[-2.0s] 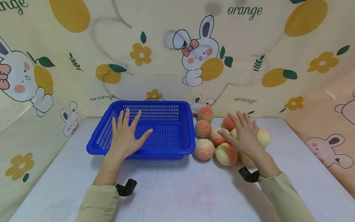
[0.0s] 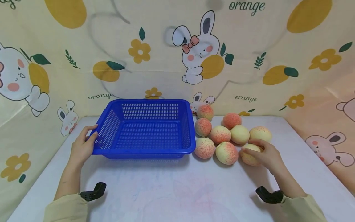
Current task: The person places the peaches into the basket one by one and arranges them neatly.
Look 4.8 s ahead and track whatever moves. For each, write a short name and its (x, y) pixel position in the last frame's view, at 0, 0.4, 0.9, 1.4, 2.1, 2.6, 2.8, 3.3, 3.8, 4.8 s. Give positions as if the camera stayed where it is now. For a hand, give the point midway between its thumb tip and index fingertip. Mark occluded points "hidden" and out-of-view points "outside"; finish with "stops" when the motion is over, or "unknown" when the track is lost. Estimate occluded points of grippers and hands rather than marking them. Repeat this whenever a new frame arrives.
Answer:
pale yellow peach with pink blush: (251, 155) (253, 157) (247, 141) (231, 128) (213, 122) (196, 118) (188, 118) (172, 119) (169, 126) (171, 129)
right hand: (249, 145) (255, 147) (249, 131) (234, 117) (215, 112) (198, 109) (189, 109) (171, 113) (165, 123) (168, 120)

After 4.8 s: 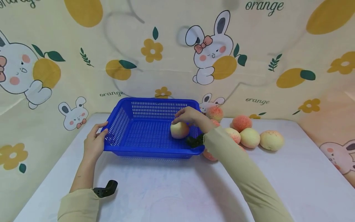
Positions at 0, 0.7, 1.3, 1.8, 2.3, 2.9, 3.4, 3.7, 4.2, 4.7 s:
right hand: (177, 120) (193, 116) (208, 123) (221, 131) (231, 136) (236, 143) (238, 149) (236, 153) (237, 152) (237, 144)

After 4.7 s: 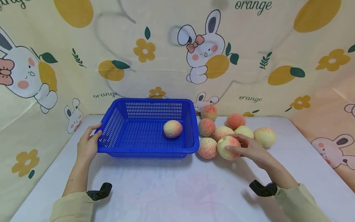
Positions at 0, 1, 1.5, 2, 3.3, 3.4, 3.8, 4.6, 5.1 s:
yellow-green peach with red patch: (229, 148) (211, 126) (197, 120) (184, 120) (174, 130) (174, 134) (178, 138) stops
right hand: (231, 142) (213, 120) (198, 112) (185, 115) (173, 126) (174, 127) (175, 125) (186, 121) (197, 123)

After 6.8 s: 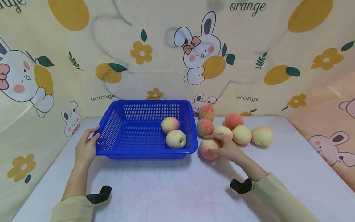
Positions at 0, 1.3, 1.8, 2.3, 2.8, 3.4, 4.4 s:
cream peach with pink speckles: (210, 149) (210, 136) (207, 126) (195, 118) (183, 115) (168, 118) (157, 130)
right hand: (209, 145) (212, 131) (208, 120) (196, 112) (184, 109) (168, 112) (154, 128)

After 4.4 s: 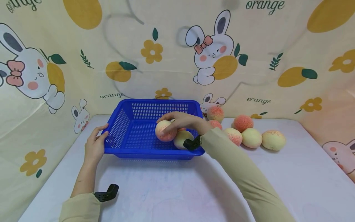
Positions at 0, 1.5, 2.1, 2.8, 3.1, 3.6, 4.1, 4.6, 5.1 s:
cream peach with pink speckles: (166, 131) (163, 142) stops
red and cream peach: (233, 137) (233, 137) (233, 137) (233, 137) (233, 137) (233, 137) (233, 137) (238, 142) (239, 141)
right hand: (163, 128) (174, 123) (192, 115) (210, 114) (215, 115) (223, 119) (226, 126) (229, 135) (233, 135)

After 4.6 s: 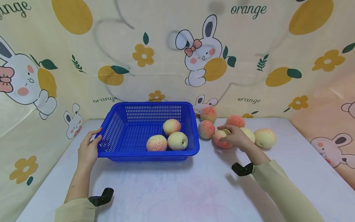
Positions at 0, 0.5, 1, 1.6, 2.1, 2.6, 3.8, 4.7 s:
red and cream peach: (223, 139) (224, 138) (225, 132) (222, 124) (210, 116) (193, 110) (153, 114) (150, 124)
right hand: (222, 134) (225, 134) (227, 127) (225, 119) (213, 111) (198, 105) (157, 111) (153, 123)

